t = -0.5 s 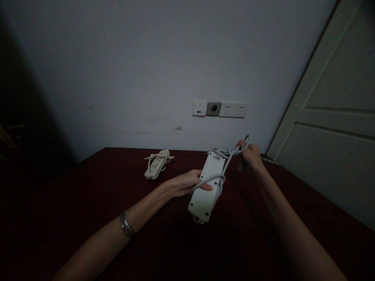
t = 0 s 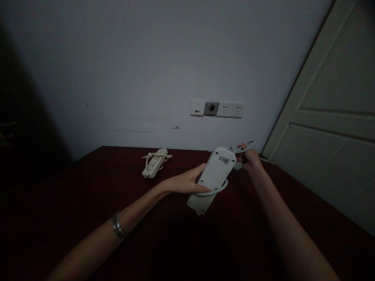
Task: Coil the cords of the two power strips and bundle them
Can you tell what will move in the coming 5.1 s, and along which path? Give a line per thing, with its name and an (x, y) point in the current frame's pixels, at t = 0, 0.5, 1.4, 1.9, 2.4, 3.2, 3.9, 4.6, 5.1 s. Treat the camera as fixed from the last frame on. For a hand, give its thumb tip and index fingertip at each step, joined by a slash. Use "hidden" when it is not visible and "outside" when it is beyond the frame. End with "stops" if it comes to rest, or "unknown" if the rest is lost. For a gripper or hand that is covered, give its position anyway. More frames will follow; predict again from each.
white power strip with blue sockets: (212, 180) (190, 181) (191, 185) (210, 200) (191, 175) (183, 164) (190, 166) (206, 203) (203, 196)
left hand: (210, 194)/(217, 172) (188, 169)/(207, 177) (192, 165)/(209, 181) (214, 202)/(215, 204) (196, 184)/(191, 172) (191, 170)/(185, 156) (184, 156)/(195, 161) (206, 201)/(208, 207) (204, 205)/(209, 198)
right hand: (241, 143)/(240, 146) (215, 145)/(220, 147) (215, 146)/(215, 151) (228, 142)/(226, 144) unknown

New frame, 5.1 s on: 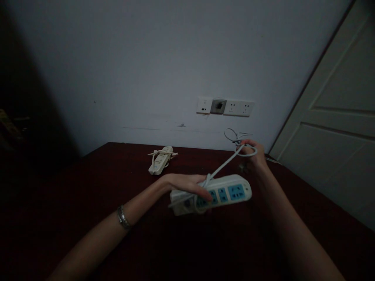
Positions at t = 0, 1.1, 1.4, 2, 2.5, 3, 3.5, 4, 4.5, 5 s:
white power strip with blue sockets: (211, 195) (179, 147) (191, 192) (187, 168) (191, 161) (189, 158) (189, 165) (190, 164) (190, 162) (185, 156)
left hand: (213, 204)/(217, 198) (174, 139)/(192, 145) (192, 186)/(202, 192) (194, 165)/(196, 165) (191, 159)/(197, 158) (185, 159)/(195, 153) (187, 160)/(198, 159) (193, 157)/(198, 161) (192, 153)/(193, 158) (188, 151)/(187, 151)
right hand: (239, 149)/(241, 146) (219, 167)/(220, 164) (212, 158)/(213, 158) (207, 162)/(207, 155) (200, 161)/(203, 156) (198, 161)/(200, 153) (202, 167)/(203, 160) (202, 159)/(204, 157) (198, 162)/(200, 162) (195, 159)/(194, 161)

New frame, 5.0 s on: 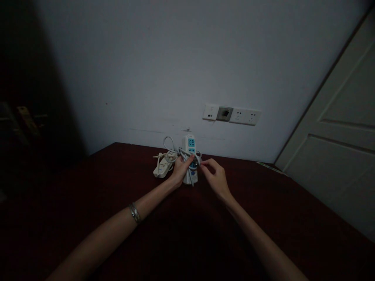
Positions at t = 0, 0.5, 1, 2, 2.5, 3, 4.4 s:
white power strip with blue sockets: (190, 161) (191, 160) (197, 167) (198, 169) (196, 159) (197, 159) (184, 156)
left hand: (194, 155)/(192, 156) (197, 161)/(195, 158) (202, 163)/(203, 163) (202, 173)/(206, 167) (201, 174)/(200, 162) (194, 165)/(194, 158) (180, 159)/(178, 156)
right hand: (201, 165)/(200, 166) (199, 167)/(198, 163) (207, 167)/(203, 161) (211, 166)/(206, 159) (201, 167)/(203, 167) (202, 161)/(201, 168) (185, 180)/(183, 180)

